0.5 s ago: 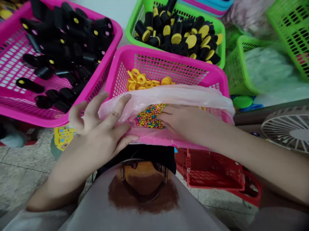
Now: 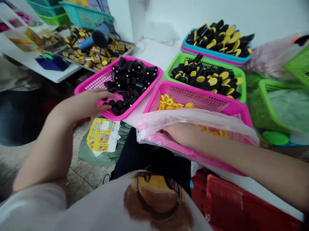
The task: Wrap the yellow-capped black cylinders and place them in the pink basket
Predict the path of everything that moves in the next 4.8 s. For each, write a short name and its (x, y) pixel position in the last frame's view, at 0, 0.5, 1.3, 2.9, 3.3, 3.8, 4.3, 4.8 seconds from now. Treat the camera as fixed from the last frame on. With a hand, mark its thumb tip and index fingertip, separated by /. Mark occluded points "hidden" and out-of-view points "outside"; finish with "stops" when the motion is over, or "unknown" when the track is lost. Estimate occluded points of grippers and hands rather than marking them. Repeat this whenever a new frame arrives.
translucent plastic bag of colorful beads: (193, 132) (191, 132) (185, 128) stops
black cylinder with pink dot: hidden hidden (169, 131) (165, 120) (167, 119) (169, 127) (170, 126) (177, 132)
small pink scoop: hidden hidden hidden hidden hidden (175, 125) (187, 122) (186, 132)
left hand: (113, 104)/(116, 98) (124, 105)/(121, 103) (170, 137)/(177, 126) (167, 122)/(170, 114) (170, 124)/(168, 113) (170, 133)/(172, 120) (172, 131)/(173, 121) (177, 137)/(182, 126)
right hand: (162, 122)/(158, 127) (175, 128)/(174, 127) (178, 131)/(174, 133) (163, 124)/(156, 130) (175, 133)/(165, 129) (184, 124)/(171, 125) (198, 121)/(183, 117) (196, 135)/(194, 137)

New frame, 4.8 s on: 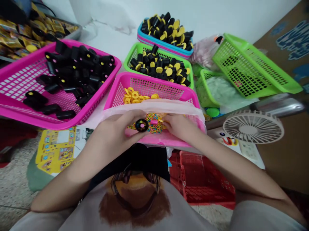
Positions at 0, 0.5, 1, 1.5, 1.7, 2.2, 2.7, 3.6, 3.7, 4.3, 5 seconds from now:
black cylinder with pink dot: (141, 125) (155, 146) (151, 150) (152, 158) (151, 163) (152, 171) (152, 176) (160, 190) (161, 189) hidden hidden
yellow flip cap: hidden (160, 144) (154, 147) (155, 155) (155, 161) (155, 166) (153, 167) (168, 176) (170, 173) hidden hidden
left hand: (142, 130)/(145, 118) (164, 159)/(158, 140) (157, 153)/(159, 145) (154, 159)/(150, 152) (154, 162)/(150, 159) (148, 159)/(142, 147) (154, 154)/(154, 149) (169, 186)/(173, 185) (171, 186)/(175, 183) (90, 41)/(87, 34) (58, 81)/(62, 75)
right hand: (163, 123)/(162, 125) (164, 144)/(162, 135) (156, 148)/(159, 149) (158, 156)/(158, 157) (158, 161)/(158, 160) (149, 174)/(154, 168) (155, 173)/(153, 167) (164, 182)/(155, 167) (166, 182)/(156, 165) (155, 183)/(146, 181) (153, 178)/(148, 183)

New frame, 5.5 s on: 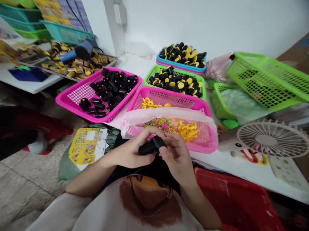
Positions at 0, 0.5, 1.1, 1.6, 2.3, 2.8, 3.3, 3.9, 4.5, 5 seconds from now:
small pink scoop: (165, 127) (165, 127) (165, 127) (164, 125) hidden hidden hidden (162, 120) hidden hidden
black cylinder with pink dot: (158, 144) (161, 150) (144, 146) (127, 125) (137, 123) (140, 120) (139, 118) (152, 122) (152, 120) (148, 114)
black cylinder with yellow dot: (146, 149) (147, 154) (130, 147) (113, 128) (124, 126) (129, 121) (129, 119) (146, 124) (146, 122) (139, 118)
left hand: (155, 158)/(164, 141) (151, 163)/(158, 136) (141, 158)/(131, 146) (132, 136)/(126, 118) (140, 131)/(140, 123) (145, 128)/(142, 119) (146, 125)/(141, 110) (153, 126)/(156, 117) (154, 124)/(155, 116) (152, 120)/(149, 107)
right hand: (161, 147)/(163, 135) (157, 157)/(160, 141) (149, 150)/(143, 139) (164, 125)/(167, 127) (175, 129)/(170, 132) (154, 125)/(149, 127) unknown

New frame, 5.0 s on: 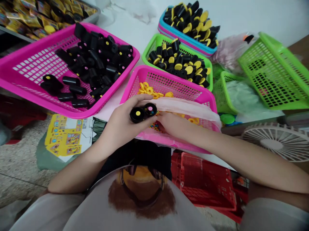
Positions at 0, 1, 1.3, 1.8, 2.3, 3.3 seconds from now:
small pink scoop: hidden (164, 116) (155, 108) (163, 117) (171, 123) (171, 123)
black cylinder with pink dot: (150, 110) (150, 109) (152, 112) (152, 112) (152, 112) (178, 152)
black cylinder with yellow dot: (138, 115) (140, 115) (144, 115) (144, 115) (143, 116) (165, 156)
left hand: (155, 119)/(153, 100) (154, 115)/(154, 103) (154, 118)/(156, 107) (154, 117)/(155, 110) (155, 117)/(155, 106) (184, 163)/(191, 127)
right hand: (158, 122)/(153, 124) (162, 120)/(159, 116) (164, 107)/(148, 107) (162, 109)/(147, 111) unknown

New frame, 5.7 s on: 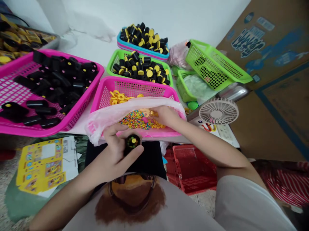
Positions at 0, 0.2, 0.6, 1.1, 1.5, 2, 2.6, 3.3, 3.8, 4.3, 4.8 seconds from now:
black cylinder with yellow dot: (133, 142) (132, 144) (136, 145) (133, 151) (139, 155) (138, 155) (137, 153) hidden hidden hidden hidden
yellow flip cap: (149, 114) (147, 118) (140, 138) (135, 144) (139, 147) (137, 147) (140, 149) hidden hidden hidden hidden
bunch of three black cylinders: hidden hidden hidden hidden hidden hidden hidden hidden (63, 82) (36, 76) (21, 91)
left hand: (138, 146)/(135, 134) (138, 147)/(134, 136) (149, 155)/(135, 134) (130, 137)/(128, 135) (138, 137)/(136, 136) (137, 133)/(136, 138) (144, 157)/(139, 150) (91, 58)/(95, 38) (72, 97)/(68, 79) (54, 89)/(48, 74) (39, 97)/(35, 90)

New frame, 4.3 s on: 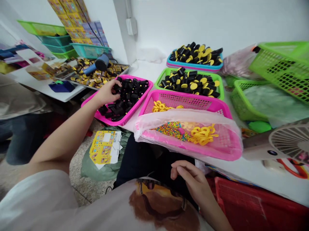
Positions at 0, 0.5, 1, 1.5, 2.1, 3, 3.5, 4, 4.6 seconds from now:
bunch of three black cylinders: (116, 89) (108, 98) (109, 108) (111, 103) (118, 107) (166, 144) (144, 129) (148, 121) (148, 120)
left hand: (122, 97)/(121, 88) (115, 101)/(113, 97) (113, 115)/(113, 109) (114, 111)/(116, 105) (120, 114)/(121, 105) (181, 164)/(180, 135) (156, 135)/(152, 122) (159, 128)/(151, 105) (158, 127)/(153, 106)
right hand: (176, 166)/(170, 168) (175, 167)/(169, 170) (168, 167)/(163, 170) (166, 167)/(161, 170) (164, 170)/(159, 175) (175, 160)/(173, 138) (181, 132)/(182, 134) (172, 120)/(163, 120) (162, 132)/(153, 130)

